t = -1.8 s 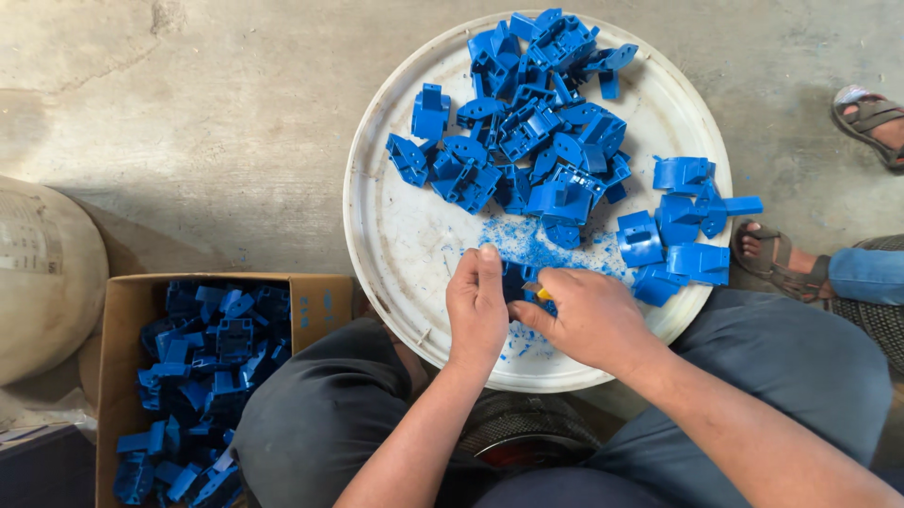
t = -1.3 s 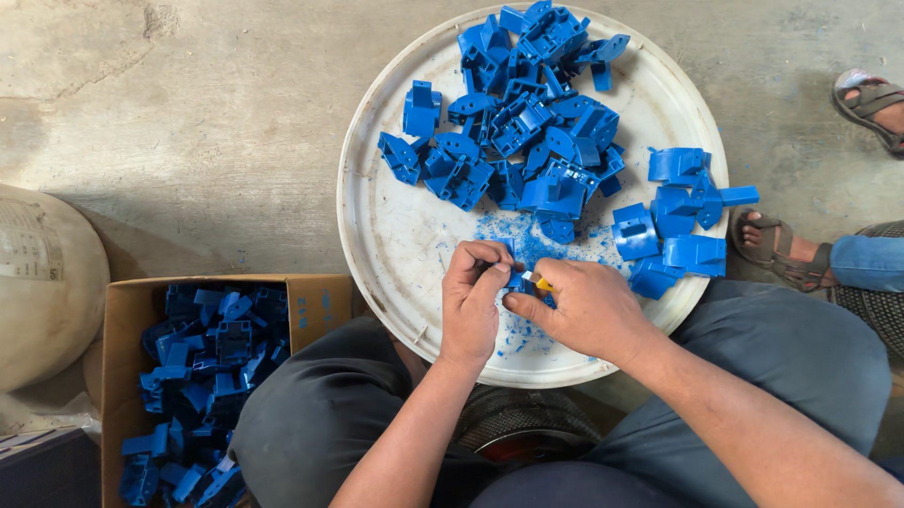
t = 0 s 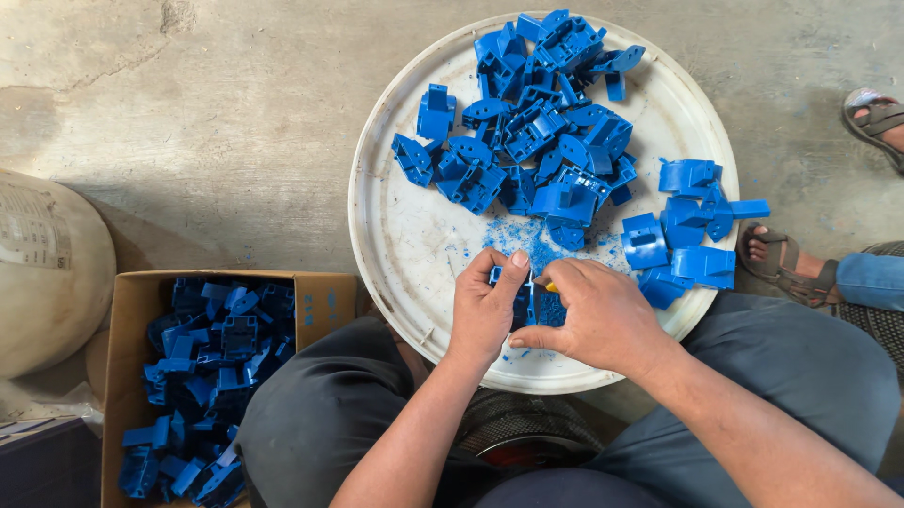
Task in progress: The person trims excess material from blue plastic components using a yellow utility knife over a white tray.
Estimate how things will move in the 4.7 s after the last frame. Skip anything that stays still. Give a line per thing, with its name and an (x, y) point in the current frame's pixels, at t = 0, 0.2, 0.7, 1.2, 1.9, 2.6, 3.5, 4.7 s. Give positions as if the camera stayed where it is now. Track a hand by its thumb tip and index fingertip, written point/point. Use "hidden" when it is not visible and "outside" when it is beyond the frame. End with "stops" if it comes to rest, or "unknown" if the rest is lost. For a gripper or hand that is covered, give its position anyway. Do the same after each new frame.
blue plastic component: (520, 296) (520, 298) (522, 300) (522, 299) (522, 296) (521, 294) (519, 296) (505, 282)
left hand: (520, 256)/(518, 283) (521, 256)/(517, 284) (522, 258)/(516, 282) (523, 253)/(518, 280) (522, 250)/(513, 278) (521, 248)/(514, 276) (515, 248)/(514, 274) (482, 238)/(487, 263)
right hand: (510, 349)/(550, 289) (512, 350)/(552, 292) (510, 345)/(551, 297) (511, 346)/(549, 288) (511, 340)/(552, 301) (511, 336)/(552, 291) (510, 348)/(548, 297) (515, 317)/(558, 314)

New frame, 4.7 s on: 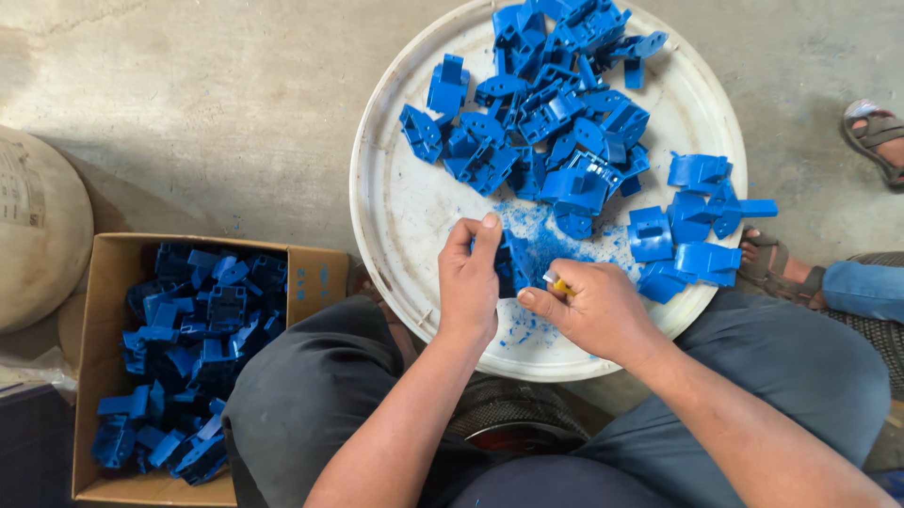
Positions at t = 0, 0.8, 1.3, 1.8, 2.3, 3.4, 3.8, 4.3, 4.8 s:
blue plastic component: (511, 264) (520, 262) (520, 260) (528, 277) (539, 290) (519, 262) stops
yellow utility knife: (559, 285) (557, 278) (553, 286) (564, 250) (556, 255) (558, 268) (553, 267) (546, 274) (551, 274)
left hand: (491, 217)/(494, 244) (488, 232)/(500, 246) (486, 233)/(500, 247) (513, 232)/(516, 249) (533, 246)/(528, 263) (497, 213)/(498, 238) (499, 213)/(500, 239) stops
right hand: (520, 300)/(561, 300) (520, 293)/(559, 291) (521, 288)/(563, 299) (570, 250)/(577, 252) (560, 253)/(572, 256) (521, 305)/(544, 261) (517, 301)/(544, 265) (517, 300)/(546, 275) (513, 312)/(545, 276)

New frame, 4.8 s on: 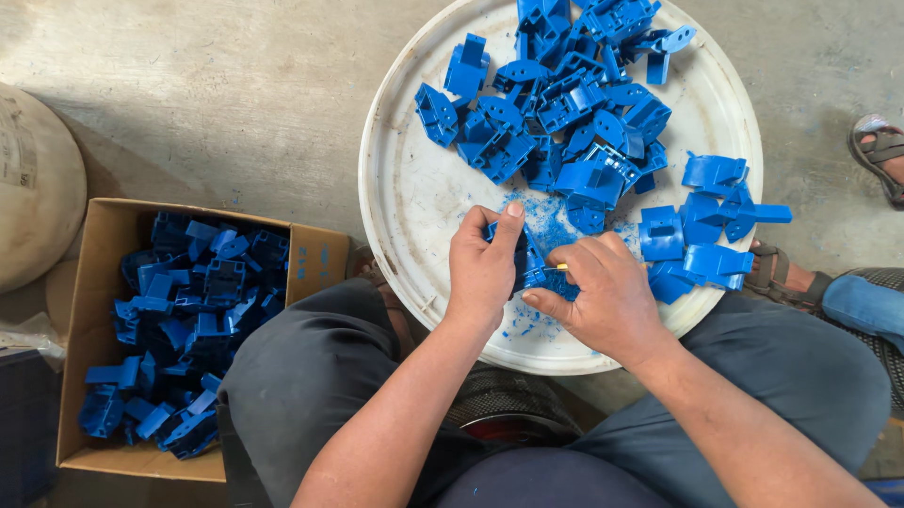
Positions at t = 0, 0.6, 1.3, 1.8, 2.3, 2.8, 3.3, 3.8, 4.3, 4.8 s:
blue plastic component: (527, 258) (531, 269) (534, 266) (527, 271) (526, 287) (527, 288) (525, 279) stops
yellow utility knife: (561, 267) (555, 281) (555, 279) (565, 271) (556, 278) (553, 279) (546, 292) (554, 280) (552, 290) (556, 289)
left hand: (516, 206)/(513, 234) (533, 218)/(515, 248) (533, 213)/(534, 234) (517, 222)/(520, 223) (530, 236)/(528, 233) (533, 236)/(527, 233) (528, 231)/(521, 230) (536, 233)/(528, 233) (533, 231)/(527, 232) (531, 227)/(522, 229)
right hand: (521, 303)/(554, 268) (524, 312)/(558, 285) (518, 304)/(554, 280) (530, 296)/(543, 265) (512, 327)/(550, 278) (511, 328)/(553, 284) (510, 315)/(554, 298) (511, 317)/(557, 287) (512, 312)/(554, 297) (513, 313)/(559, 297)

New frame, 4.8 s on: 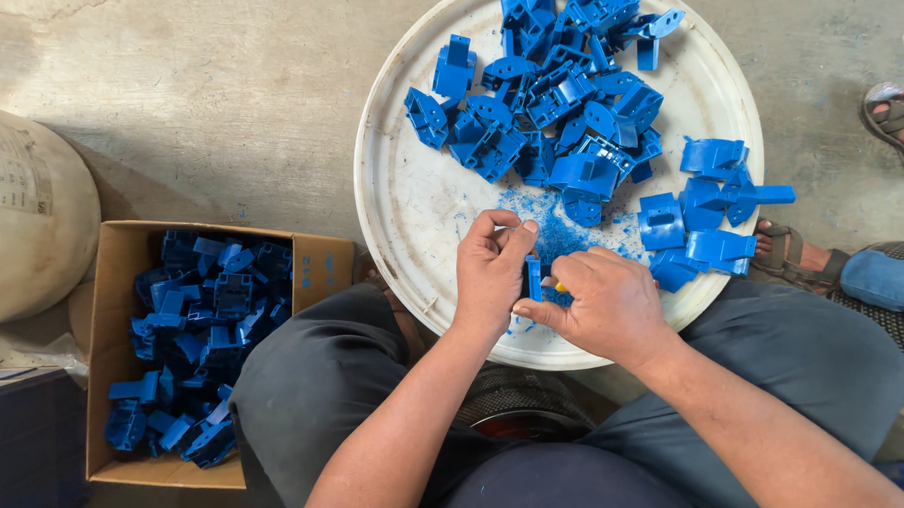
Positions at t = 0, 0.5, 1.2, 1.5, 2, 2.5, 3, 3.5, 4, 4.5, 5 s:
blue plastic component: (531, 277) (530, 275) (532, 265) (530, 263) (532, 266) (534, 266) (539, 265) (528, 261) (537, 244) (527, 236) (528, 237)
yellow utility knife: (559, 286) (555, 296) (582, 250) (571, 254) (568, 259) (561, 272) (559, 272) (557, 285) (563, 257) (562, 266) (564, 259)
left hand: (533, 225)/(524, 227) (530, 224)/(520, 225) (509, 218)/(525, 246) (511, 218)/(527, 238) (513, 221)/(533, 247) (520, 218)/(525, 252) (524, 218)/(524, 257) (514, 215)/(513, 249) (523, 238)/(523, 238) (528, 236)/(528, 236) (531, 241)/(529, 240)
right hand: (516, 314)/(564, 295) (513, 313)/(563, 303) (538, 280)/(567, 244) (523, 302)/(562, 249) (520, 315)/(564, 258) (518, 310)/(567, 275) (516, 311)/(570, 280) (528, 297)/(561, 303) (526, 278)/(563, 269) (529, 273)/(568, 278) (527, 276)/(563, 264)

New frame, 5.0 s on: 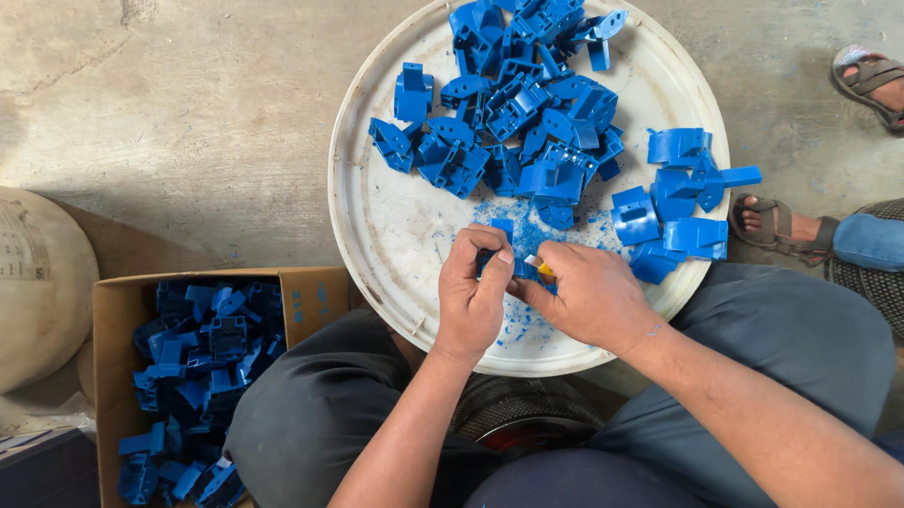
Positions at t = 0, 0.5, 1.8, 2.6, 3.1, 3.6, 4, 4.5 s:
blue plastic component: (501, 251) (596, 286) (486, 266) (489, 265) (487, 267) (484, 263) (489, 268) (492, 268)
yellow utility knife: (542, 268) (624, 312) (500, 281) (499, 282) (501, 284) (533, 239) (535, 263) (528, 265)
left hand: (505, 255)/(503, 254) (589, 285)/(586, 278) (465, 217)/(467, 251) (472, 218)/(468, 254) (473, 219)/(471, 255) (462, 214)/(473, 240) (483, 222)/(485, 248) (495, 227)/(491, 252)
right hand: (507, 289)/(543, 273) (610, 322)/(624, 307) (500, 289)/(502, 276) (499, 290)/(501, 277) (495, 291)/(501, 271) (529, 251)/(521, 232) (510, 283)/(515, 254) (489, 319)/(517, 263)

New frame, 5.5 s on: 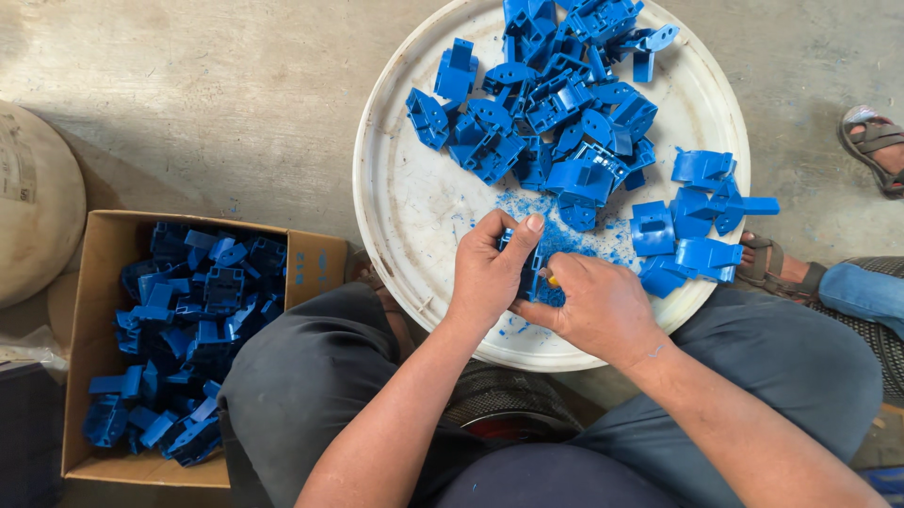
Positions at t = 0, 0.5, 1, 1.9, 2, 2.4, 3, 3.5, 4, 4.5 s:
blue plastic component: (528, 265) (525, 263) (526, 262) (528, 262) (528, 263) (520, 257) (517, 247) (519, 246) (520, 259) (522, 259)
left hand: (537, 220)/(525, 249) (531, 215)/(520, 247) (531, 215)/(521, 246) (529, 213)/(524, 246) (526, 213)/(522, 245) (511, 208)/(512, 239) (480, 208)/(500, 231) (484, 211)/(502, 234) (507, 211)/(504, 234) (510, 210)/(505, 234)
right hand: (514, 310)/(559, 284) (514, 309)/(555, 283) (512, 307)/(555, 285) (512, 309)/(562, 292) (511, 308)/(562, 293) (511, 304)/(562, 300) (520, 278)/(554, 290) (521, 277)/(560, 292) (519, 291)/(552, 269) (520, 291)/(553, 270)

